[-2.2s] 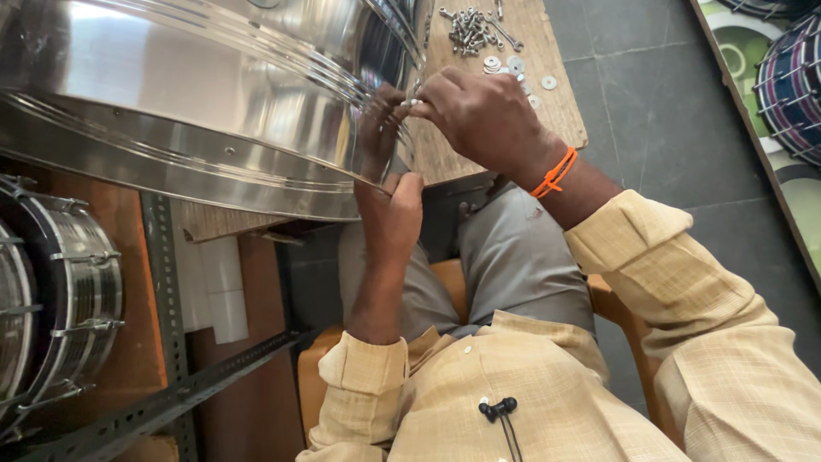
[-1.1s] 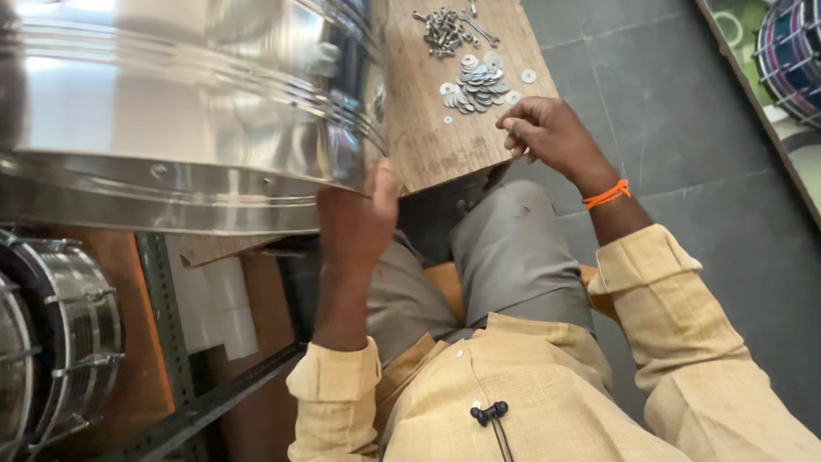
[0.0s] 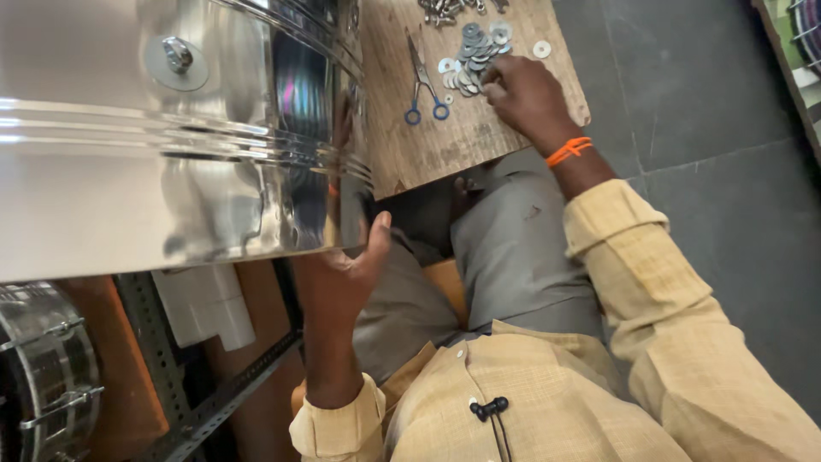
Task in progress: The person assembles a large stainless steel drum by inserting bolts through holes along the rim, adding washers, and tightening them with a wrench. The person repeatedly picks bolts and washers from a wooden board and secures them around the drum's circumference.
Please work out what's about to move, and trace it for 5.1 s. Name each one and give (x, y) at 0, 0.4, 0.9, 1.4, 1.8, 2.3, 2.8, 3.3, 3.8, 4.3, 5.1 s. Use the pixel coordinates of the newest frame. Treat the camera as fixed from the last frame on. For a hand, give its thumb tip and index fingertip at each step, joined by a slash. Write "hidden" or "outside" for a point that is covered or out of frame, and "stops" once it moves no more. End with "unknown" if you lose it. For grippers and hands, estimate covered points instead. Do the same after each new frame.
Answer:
large stainless steel drum shell: (180, 131) (174, 132) (161, 134) (180, 138) (172, 141) (168, 111) (156, 115) (144, 119) (141, 115) (141, 124) (139, 124)
blue-handled scissors: (422, 82) (416, 52) (441, 88) (416, 169) (394, 155) (371, 172) (400, 144) (348, 149) (402, 133) (370, 143) (393, 154)
left hand: (383, 215)/(355, 204) (365, 203)/(348, 185) (326, 216)/(305, 200) (291, 220)/(281, 194) (320, 224)/(295, 174) (319, 201)/(327, 202) (308, 219)/(296, 188) (327, 212)/(301, 174) (311, 206)/(295, 162) (323, 211)/(307, 165) (332, 225)/(290, 165)
right hand: (487, 88)/(490, 84) (415, 98)/(411, 72) (460, 115)/(453, 106) (451, 185)/(430, 156) (430, 160)/(424, 154) (405, 199)/(403, 151) (406, 157)/(398, 155) (409, 186)/(432, 189) (413, 149)/(399, 148) (420, 170)/(390, 131) (406, 182)/(400, 145)

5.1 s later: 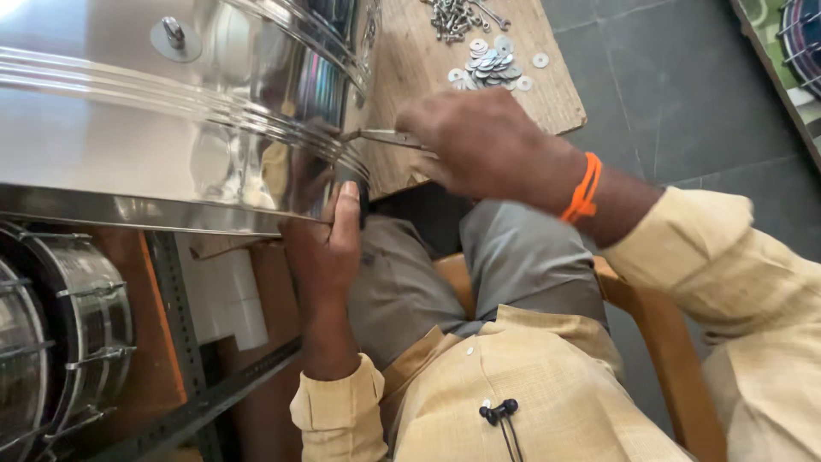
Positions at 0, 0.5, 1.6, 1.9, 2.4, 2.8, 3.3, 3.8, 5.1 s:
large stainless steel drum shell: (182, 109) (190, 112) (204, 107) (219, 116) (231, 142) (233, 144) (161, 44) stops
blue-handled scissors: (403, 139) (390, 128) (427, 136) (438, 147) stops
steel eye bolt: hidden hidden hidden hidden hidden hidden (451, 106) (470, 177) (472, 185)
left hand: (344, 190)/(308, 135) (350, 184)/(324, 134) (345, 167)/(339, 171) (394, 204)/(335, 182) (406, 239)/(400, 208) (419, 232)/(403, 195) (443, 179)/(422, 139) (461, 195)/(461, 177) (456, 190)/(460, 182)
right hand: (411, 151)/(405, 118) (423, 138)/(431, 133) (449, 147)/(422, 130) (490, 81)/(481, 72) unknown

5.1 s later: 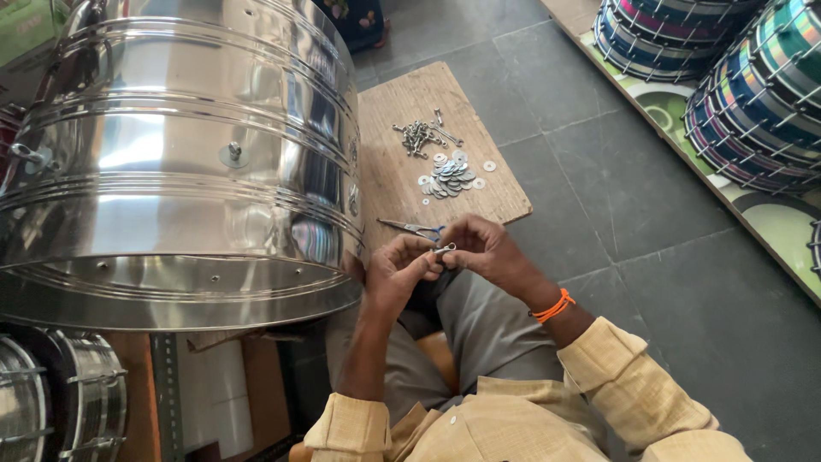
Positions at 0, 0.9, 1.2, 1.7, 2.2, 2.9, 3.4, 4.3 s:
steel eye bolt: (444, 250) (441, 247) (443, 246) (448, 241) (467, 220) (515, 157) (496, 169) (445, 203)
flat metal washer: (489, 166) (489, 166) (489, 166) (489, 166) (489, 166) (489, 166) (481, 152) (416, 217)
small steel nut: (434, 254) hidden hidden (436, 243) (429, 233) hidden hidden (383, 240)
left hand: (431, 256)/(434, 249) (441, 255)/(441, 245) (441, 251)/(440, 246) (439, 247)/(440, 241) (427, 235)/(433, 229) (405, 233)/(416, 231) (412, 225)/(417, 222) (406, 221)/(409, 227)
right hand: (448, 253)/(446, 244) (453, 243)/(451, 235) (450, 245)/(450, 239) (450, 245)/(451, 237) (467, 221)/(466, 212) (506, 158)/(503, 148) (479, 157)/(487, 151) (443, 213)/(428, 179)

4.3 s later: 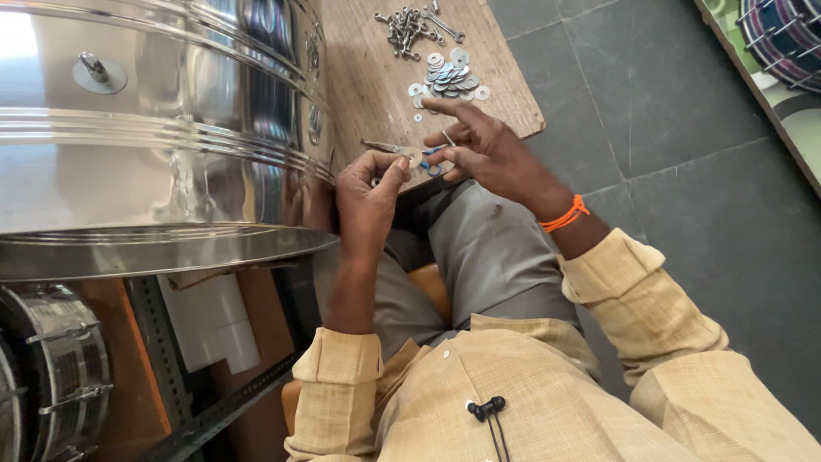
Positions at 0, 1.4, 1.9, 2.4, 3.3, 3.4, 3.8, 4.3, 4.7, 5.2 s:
steel eye bolt: (448, 139) (360, 125) (334, 145) (328, 146) (334, 145) (334, 148) (337, 153) stops
left hand: (402, 160)/(406, 167) (388, 247)/(398, 252) (276, 261)/(267, 237) (287, 219)/(272, 178) (335, 158)/(325, 145) (333, 160)/(329, 147) (334, 158)/(332, 146) (326, 161)/(334, 149) (326, 182)/(329, 152) (312, 186)/(319, 151)
right hand: (445, 151)/(427, 107) (372, 128)/(370, 120) (344, 149)/(343, 136) (338, 152)/(335, 138) (345, 152)/(344, 140) (344, 155)/(343, 142) (345, 160)/(345, 148) (347, 155)/(344, 149) (344, 169)/(345, 149) (348, 169)/(358, 149)

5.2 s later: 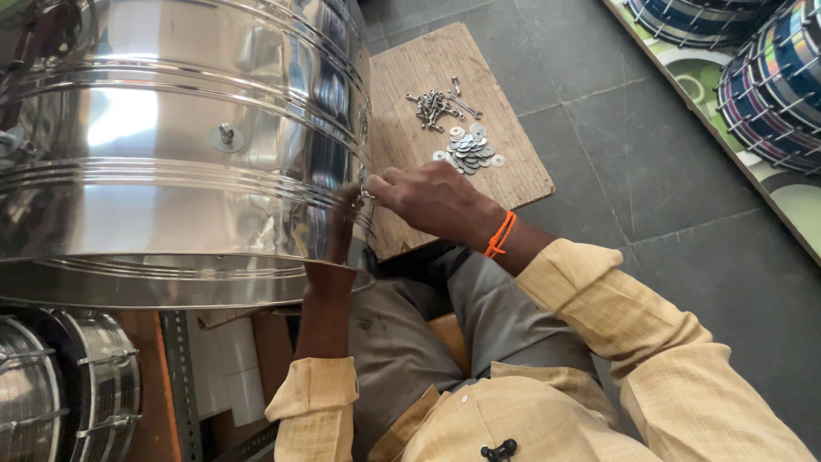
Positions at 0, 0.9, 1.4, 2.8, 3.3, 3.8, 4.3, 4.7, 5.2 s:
large stainless steel drum shell: (185, 154) (185, 154) (185, 154) (185, 154) (185, 154) (185, 154) (185, 154) (185, 154) (179, 179)
left hand: (341, 220)/(349, 192) (348, 214)/(347, 189) (357, 217)/(350, 190) (353, 201)/(359, 188) (351, 200)/(355, 191) (355, 198)/(363, 188) (332, 219)/(343, 190) (370, 246)/(343, 188) (358, 246)/(335, 185)
right hand: (375, 203)/(384, 187) (374, 201)/(392, 196) (377, 204)/(390, 188) (378, 194)/(386, 191) (380, 187)/(382, 187) (372, 190)/(380, 187) (371, 186)/(379, 184) (355, 193)/(373, 183) (360, 201)/(366, 177)

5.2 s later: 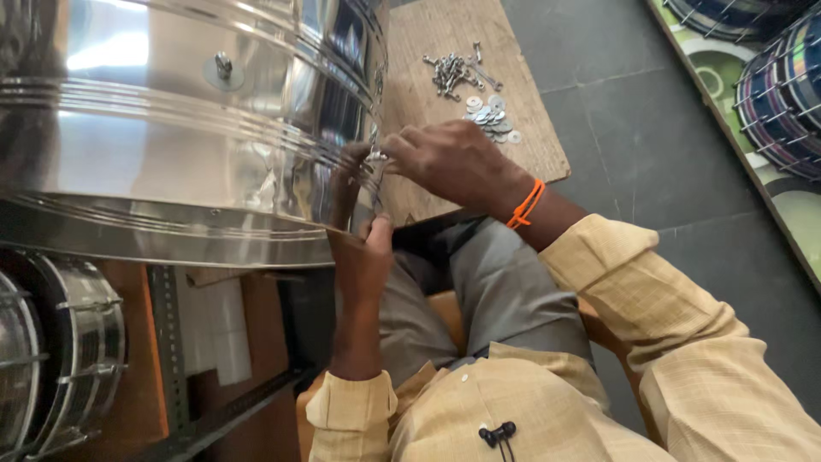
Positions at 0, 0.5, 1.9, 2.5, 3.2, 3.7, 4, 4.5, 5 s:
large stainless steel drum shell: (190, 126) (188, 136) (205, 141) (227, 130) (251, 108) (260, 117) (258, 120) (268, 131) (274, 134)
blue-handled scissors: hidden hidden hidden (447, 181) (447, 181) (437, 173) (438, 182) (463, 137) (448, 148)
steel eye bolt: (378, 157) (377, 160) (376, 159) hidden hidden hidden hidden (355, 155) (357, 160)
left hand: (376, 220)/(359, 152) (373, 222)/(365, 158) (381, 221)/(363, 160) (400, 222)/(386, 226) (382, 212)/(372, 232) (366, 199)/(354, 206) (353, 212)/(338, 202) (341, 216)/(326, 204) (352, 215)/(324, 179)
right hand: (385, 171)/(392, 145) (396, 167)/(389, 146) (382, 154)/(393, 184) (474, 216)/(484, 223) (398, 237)/(385, 189) (450, 187)/(449, 174) (452, 197)/(454, 177) (483, 179)/(462, 151) (446, 176)/(432, 154)

